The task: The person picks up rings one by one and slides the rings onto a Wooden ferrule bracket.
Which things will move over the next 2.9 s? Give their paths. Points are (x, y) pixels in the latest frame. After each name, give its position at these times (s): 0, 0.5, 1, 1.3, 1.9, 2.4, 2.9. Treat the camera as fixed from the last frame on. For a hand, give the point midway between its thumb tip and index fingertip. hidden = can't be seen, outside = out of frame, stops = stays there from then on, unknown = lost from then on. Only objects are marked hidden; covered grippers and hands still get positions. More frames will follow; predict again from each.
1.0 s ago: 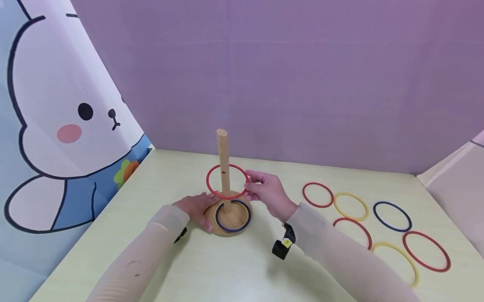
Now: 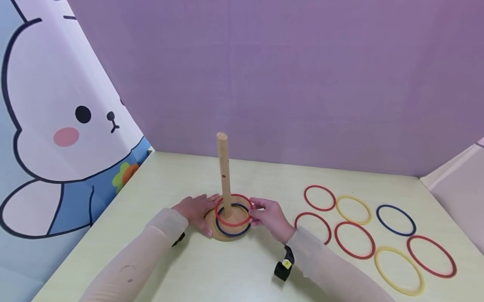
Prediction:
right hand: (247, 206) (245, 211) (246, 212) (247, 212) (262, 207) (304, 207) (312, 216)

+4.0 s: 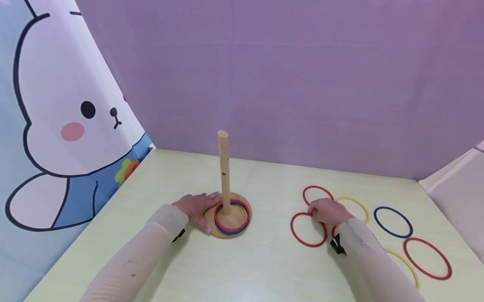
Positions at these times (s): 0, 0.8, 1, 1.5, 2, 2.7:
red plastic ring: (309, 230) (295, 219) (293, 212) (288, 194) (291, 169) (282, 147)
right hand: (311, 218) (302, 210) (301, 203) (298, 186) (304, 167) (296, 144)

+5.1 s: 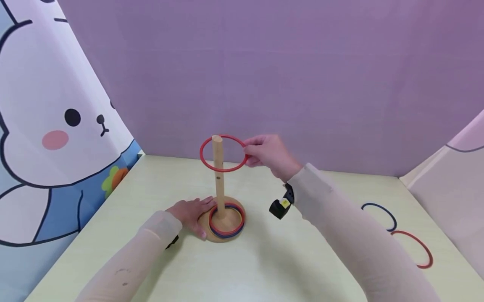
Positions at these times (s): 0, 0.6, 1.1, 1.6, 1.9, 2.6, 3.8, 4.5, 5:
red plastic ring: (224, 154) (226, 171) (226, 182) (224, 203) (224, 214) (225, 221) (226, 220) stops
right hand: (240, 149) (240, 165) (239, 177) (239, 199) (238, 210) (238, 215) (238, 213) (267, 219) (297, 223)

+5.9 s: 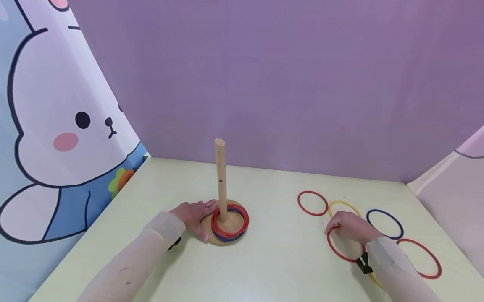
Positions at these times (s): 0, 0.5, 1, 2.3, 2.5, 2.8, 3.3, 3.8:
red plastic ring: (346, 243) (346, 243) (346, 244) (315, 243) (310, 240) (307, 235) (306, 218) (312, 203)
right hand: (329, 234) (328, 234) (327, 235) (321, 235) (317, 232) (316, 227) (316, 212) (324, 199)

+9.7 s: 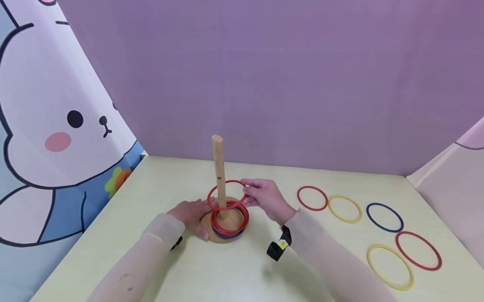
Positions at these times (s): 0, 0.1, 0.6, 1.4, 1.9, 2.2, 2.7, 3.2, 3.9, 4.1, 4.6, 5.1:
red plastic ring: (228, 195) (227, 198) (228, 212) (229, 216) stops
red plastic ring: (312, 198) (312, 198) (312, 198) (312, 198) (312, 198) (312, 198) (312, 198) (312, 198) (313, 198) (312, 198) (307, 201) (299, 203)
right hand: (240, 186) (240, 190) (239, 205) (239, 208) (242, 211) (244, 210) (259, 210) (296, 196) (324, 200) (321, 204) (318, 203) (309, 201)

